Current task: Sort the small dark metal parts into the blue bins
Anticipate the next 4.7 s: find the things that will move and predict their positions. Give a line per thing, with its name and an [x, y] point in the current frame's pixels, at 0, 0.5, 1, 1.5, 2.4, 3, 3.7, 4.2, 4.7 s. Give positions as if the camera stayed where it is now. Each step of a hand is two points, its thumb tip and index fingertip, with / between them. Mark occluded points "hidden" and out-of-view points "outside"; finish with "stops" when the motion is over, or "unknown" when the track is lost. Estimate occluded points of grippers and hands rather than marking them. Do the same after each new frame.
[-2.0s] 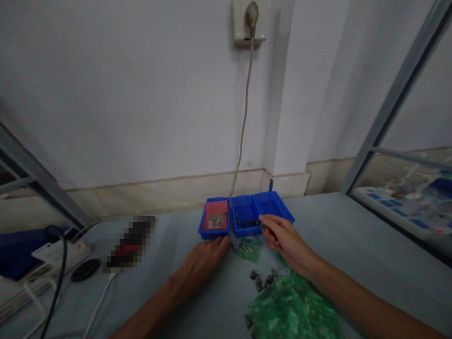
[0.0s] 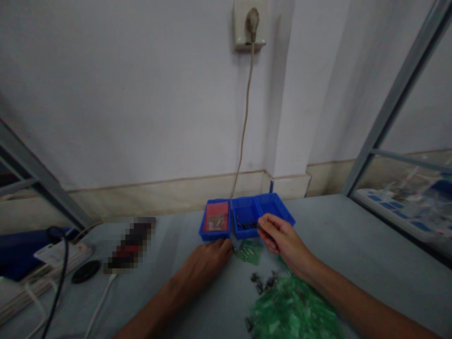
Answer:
right hand: [260, 219]/[263, 232] [255, 227]/[259, 228] [259, 221]/[260, 225] [259, 220]/[260, 225] [258, 221]/[259, 225] [253, 232]/[254, 225] [253, 232]/[255, 231] [254, 230]/[256, 231] [259, 222]/[260, 234]

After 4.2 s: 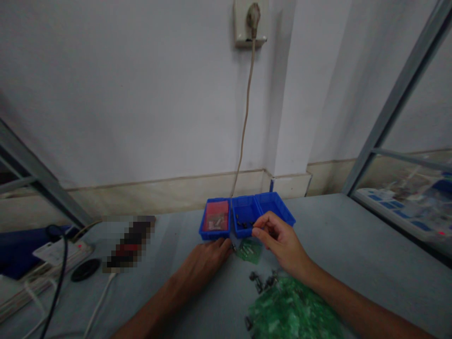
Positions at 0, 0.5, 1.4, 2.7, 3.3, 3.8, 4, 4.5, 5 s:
small dark metal part: [254, 228] [258, 225] [263, 221] [256, 222] [263, 221] [256, 224] [255, 230] [254, 229] [258, 224]
right hand: [254, 229]/[256, 230] [259, 221]/[260, 233] [263, 215]/[266, 231] [259, 222]/[257, 223] [264, 215]/[266, 232] [255, 226]/[261, 227] [252, 232]/[260, 232] [252, 231]/[258, 231] [260, 219]/[256, 223]

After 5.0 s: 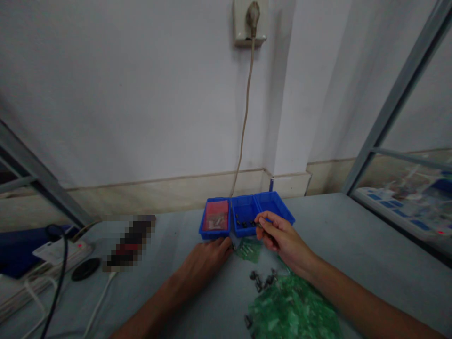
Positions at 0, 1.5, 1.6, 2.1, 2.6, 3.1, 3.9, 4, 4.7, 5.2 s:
small dark metal part: [254, 275] [254, 275] [254, 275] [251, 264] [249, 253] [247, 243] [252, 228] [254, 225] [257, 219] [259, 218]
right hand: [260, 218]/[256, 222] [259, 219]/[259, 221] [259, 218]/[259, 218] [249, 283]/[253, 274] [252, 267]/[248, 267] [247, 244]/[250, 247] [252, 230]/[255, 227] [256, 224]/[256, 225] [261, 218]/[258, 219] [261, 218]/[261, 217]

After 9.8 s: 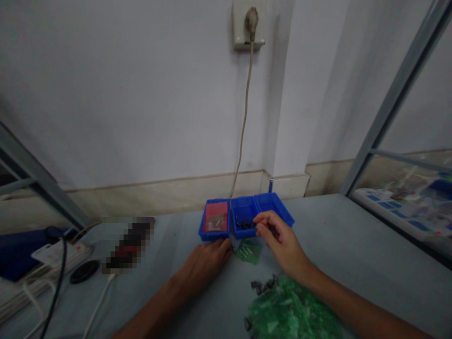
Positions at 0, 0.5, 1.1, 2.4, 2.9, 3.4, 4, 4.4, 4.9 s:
right hand: [259, 225]/[255, 223] [261, 217]/[257, 220] [252, 232]/[253, 224] [252, 230]/[253, 223] [254, 225]/[254, 224] stops

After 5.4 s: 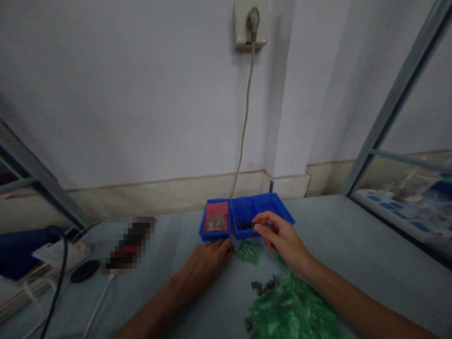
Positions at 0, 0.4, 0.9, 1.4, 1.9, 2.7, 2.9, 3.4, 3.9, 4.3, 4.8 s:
small dark metal part: [253, 224] [254, 223] [254, 223] [254, 224] [254, 223] [259, 218] [259, 218] [264, 220] [267, 222] stops
right hand: [256, 225]/[254, 224] [256, 224]/[255, 223] [256, 224]/[255, 223] [257, 224]/[255, 223] [257, 224]/[255, 223] [263, 219]/[261, 216] [262, 219]/[262, 222] [265, 214]/[264, 226] [267, 211]/[272, 232] stops

